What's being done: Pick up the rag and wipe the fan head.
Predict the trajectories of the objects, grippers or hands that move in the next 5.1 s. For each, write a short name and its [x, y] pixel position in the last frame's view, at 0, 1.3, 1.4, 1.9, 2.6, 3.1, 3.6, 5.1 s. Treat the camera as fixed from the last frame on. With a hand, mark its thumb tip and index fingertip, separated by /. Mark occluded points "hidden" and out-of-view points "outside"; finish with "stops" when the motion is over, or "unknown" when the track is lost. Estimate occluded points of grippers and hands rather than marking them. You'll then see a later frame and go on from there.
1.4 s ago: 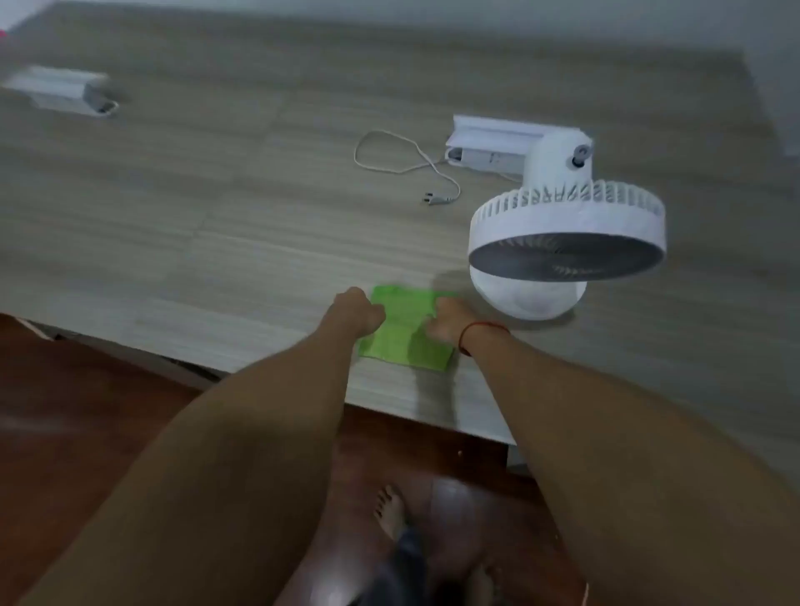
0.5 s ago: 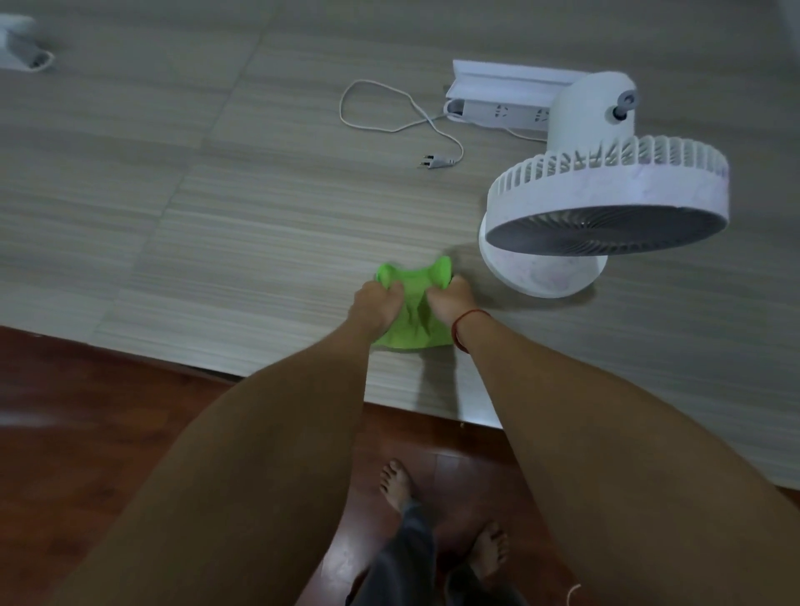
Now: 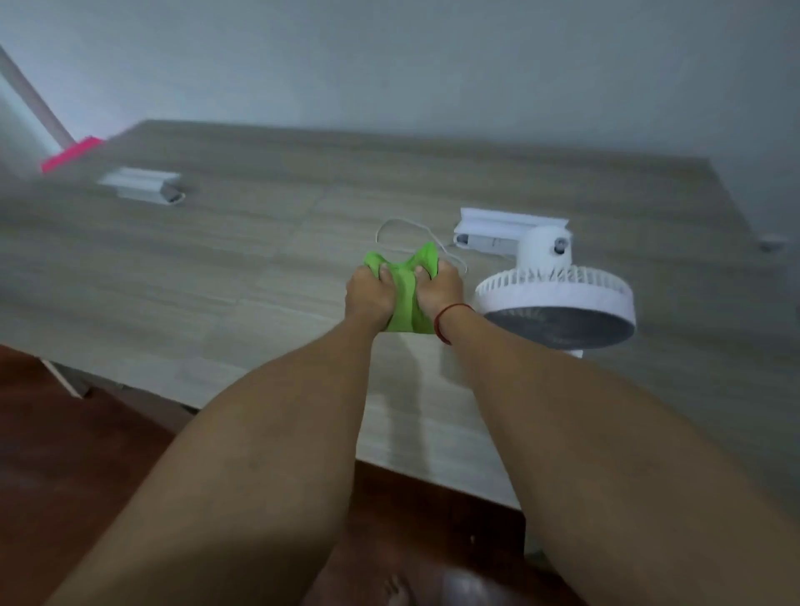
green rag: [405, 291] [610, 311] [601, 312] [580, 295] [587, 291] [595, 307] [595, 324] [588, 281]
white desk fan: [552, 297] [554, 319] [543, 316] [538, 311] [541, 299] [545, 302] [550, 301] [553, 299]
left hand: [382, 265]/[377, 286] [577, 248]/[551, 252] [559, 269]/[535, 267] [545, 268]/[537, 265] [538, 261]/[525, 268] [542, 264]/[530, 258] [538, 258]/[528, 254] [541, 255]/[531, 255]
right hand: [419, 269]/[420, 274] [652, 305]/[673, 288] [642, 309]/[669, 296] [586, 282]/[609, 263] [624, 279]/[621, 275] [626, 285]/[611, 292] [636, 295]/[604, 305] [610, 258]/[596, 254]

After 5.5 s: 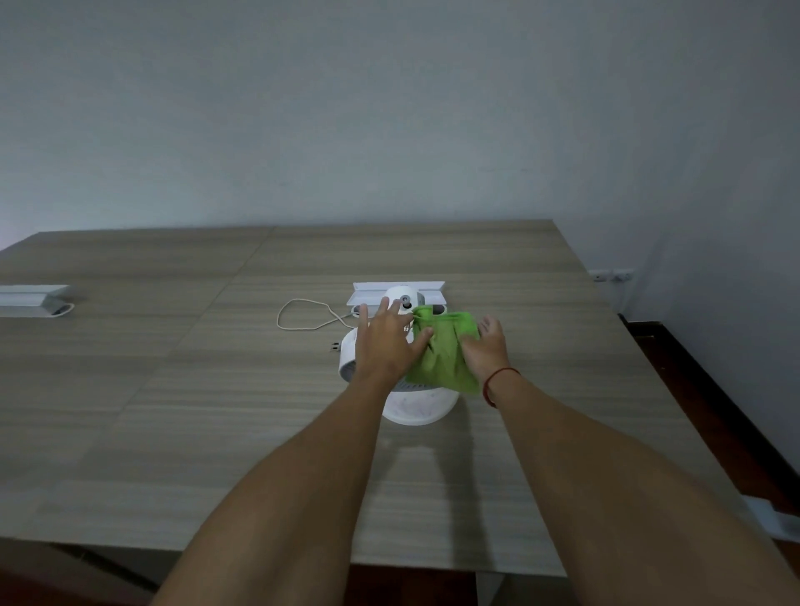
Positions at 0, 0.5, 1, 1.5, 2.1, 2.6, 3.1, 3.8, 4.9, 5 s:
green rag: [442, 351] [449, 351] [430, 300] [407, 308] [413, 332] [385, 326] [396, 325] [387, 327] [377, 318] [370, 322]
left hand: [430, 326]/[411, 318] [432, 325]/[412, 313] [403, 263]/[416, 308] [395, 298]/[387, 296] [420, 326]/[401, 300] [386, 329]/[364, 307] [391, 324]/[382, 306] [380, 324]/[372, 307] [373, 320]/[365, 310] [364, 324]/[363, 321]
right hand: [463, 338]/[478, 320] [467, 342]/[473, 347] [439, 286]/[435, 285] [421, 305]/[418, 305] [439, 321]/[430, 337] [438, 319]/[432, 339] [434, 319]/[429, 335] [423, 290]/[422, 305] [401, 308]/[410, 315] [399, 311]/[408, 322]

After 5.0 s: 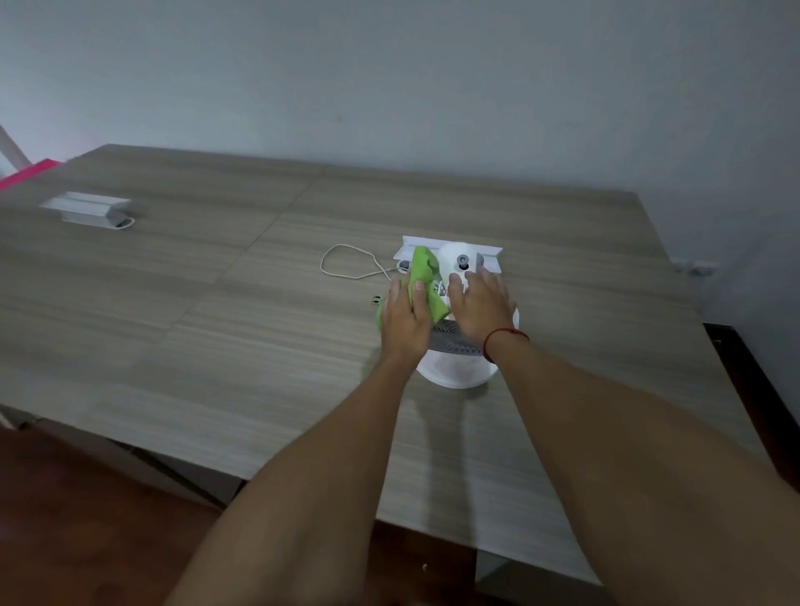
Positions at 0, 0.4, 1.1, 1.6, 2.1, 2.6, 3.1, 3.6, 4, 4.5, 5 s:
green rag: [422, 282] [399, 299] [407, 273] [400, 326] [394, 300] [449, 274] [441, 280] [439, 252] [450, 267] [460, 287] [487, 284]
white desk fan: [454, 319] [446, 308] [447, 306] [453, 304] [452, 301] [462, 307] [460, 311] [460, 311] [460, 311] [463, 313] [456, 302]
left hand: [416, 284]/[413, 280] [387, 270]/[402, 293] [406, 267]/[418, 287] [395, 290]/[426, 303] [386, 283]/[400, 306] [442, 266]/[442, 251] [441, 276]/[416, 260] [405, 231]/[406, 272] [434, 233]/[439, 245] [429, 272]/[431, 272] [432, 268]/[431, 279]
right hand: [456, 276]/[463, 288] [464, 273]/[468, 292] [468, 267]/[469, 287] [475, 267]/[475, 275] [476, 263]/[473, 278] [486, 239]/[465, 268] [458, 255]/[462, 278] [470, 229]/[453, 231] [457, 239]/[469, 237] [493, 263]/[523, 236] [513, 270]/[518, 265]

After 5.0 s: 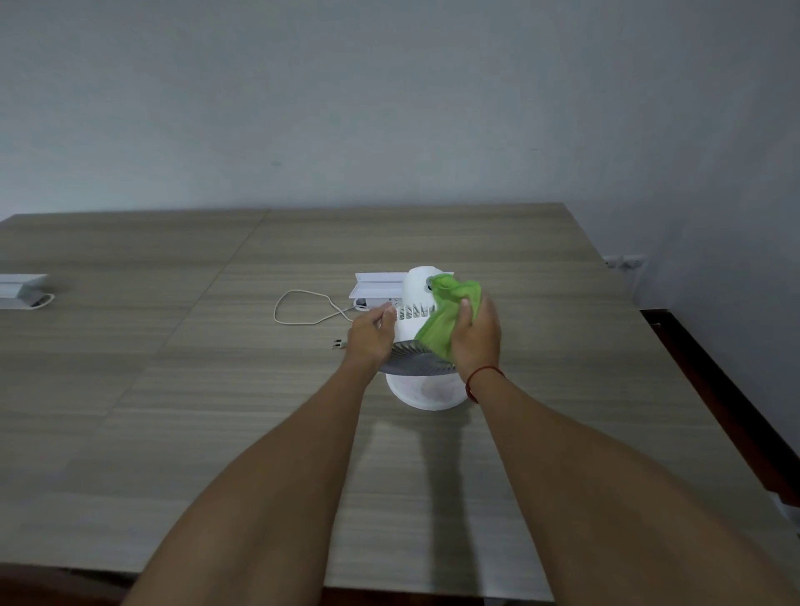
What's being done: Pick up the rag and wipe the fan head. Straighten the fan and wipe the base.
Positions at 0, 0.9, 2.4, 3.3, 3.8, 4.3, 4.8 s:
green rag: [446, 317] [481, 353] [448, 320] [408, 353] [429, 420] [434, 441] [430, 447]
left hand: [389, 309]/[390, 319] [377, 301]/[384, 304] [428, 301]/[408, 299] [396, 312]/[396, 322] [424, 403]/[417, 394] [422, 441]/[394, 406] [422, 470]/[415, 440]
right hand: [469, 300]/[472, 294] [479, 331]/[472, 335] [457, 303]/[462, 312] [425, 331]/[423, 312] [461, 403]/[451, 393] [459, 444]/[461, 415] [442, 467]/[445, 444]

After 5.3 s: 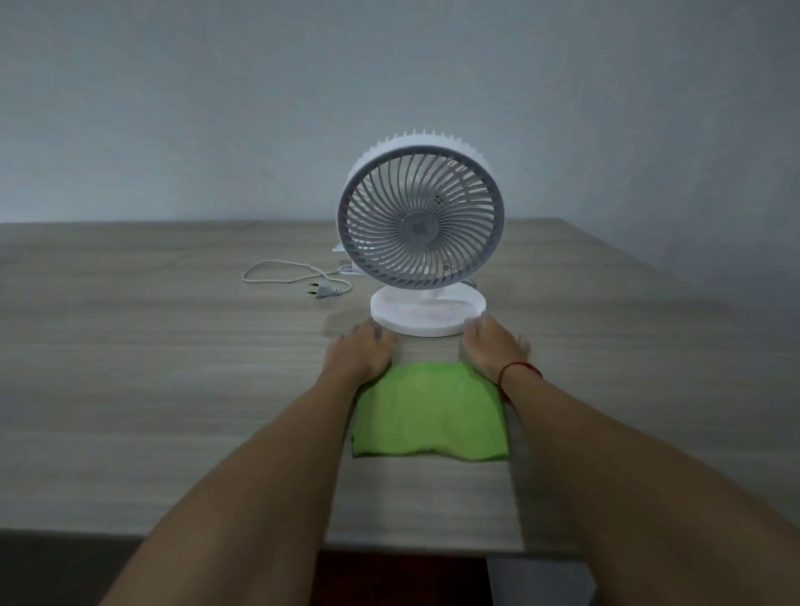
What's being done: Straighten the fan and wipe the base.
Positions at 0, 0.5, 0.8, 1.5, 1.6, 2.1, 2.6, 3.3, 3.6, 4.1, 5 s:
green rag: [429, 411] [429, 411] [429, 411] [429, 411] [429, 411] [440, 424] [450, 406] [461, 386] [482, 377] [473, 372] [469, 382]
white desk fan: [421, 232] [421, 230] [423, 234] [438, 263] [438, 266] stops
left hand: [386, 331]/[376, 336] [375, 301]/[380, 304] [375, 309]/[376, 306] [368, 364]/[362, 349] [368, 368]/[362, 353] [415, 410]/[373, 409] [430, 390]/[406, 383] [394, 378]/[353, 373] stops
right hand: [471, 321]/[473, 329] [477, 307]/[476, 308] [482, 311]/[480, 308] [507, 360]/[496, 352] [505, 364]/[497, 358] [470, 382]/[499, 430] [485, 378]/[480, 377] [435, 385]/[481, 342] [511, 372]/[500, 360] [458, 364]/[458, 356] [443, 367]/[439, 348]

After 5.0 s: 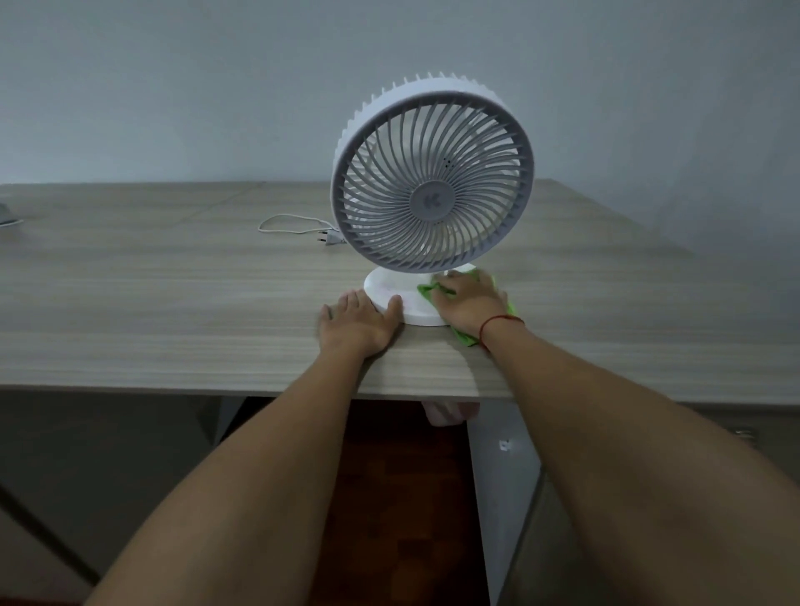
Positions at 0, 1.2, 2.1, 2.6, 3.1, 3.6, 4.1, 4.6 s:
green rag: [456, 306] [461, 315] [457, 317] [452, 316] [453, 320] [433, 312] [405, 313] [400, 314]
left hand: [396, 298]/[360, 297] [394, 298]/[360, 299] [393, 298]/[359, 297] [394, 295]/[361, 297] [445, 300]/[406, 335] [407, 294]/[399, 306] [385, 289]/[361, 283] [424, 306]/[425, 299]
right hand: [435, 288]/[432, 277] [450, 298]/[446, 287] [446, 301]/[440, 289] [440, 294]/[439, 294] [469, 297]/[480, 302] [455, 302]/[440, 288] [427, 299]/[423, 278] [461, 295]/[455, 297]

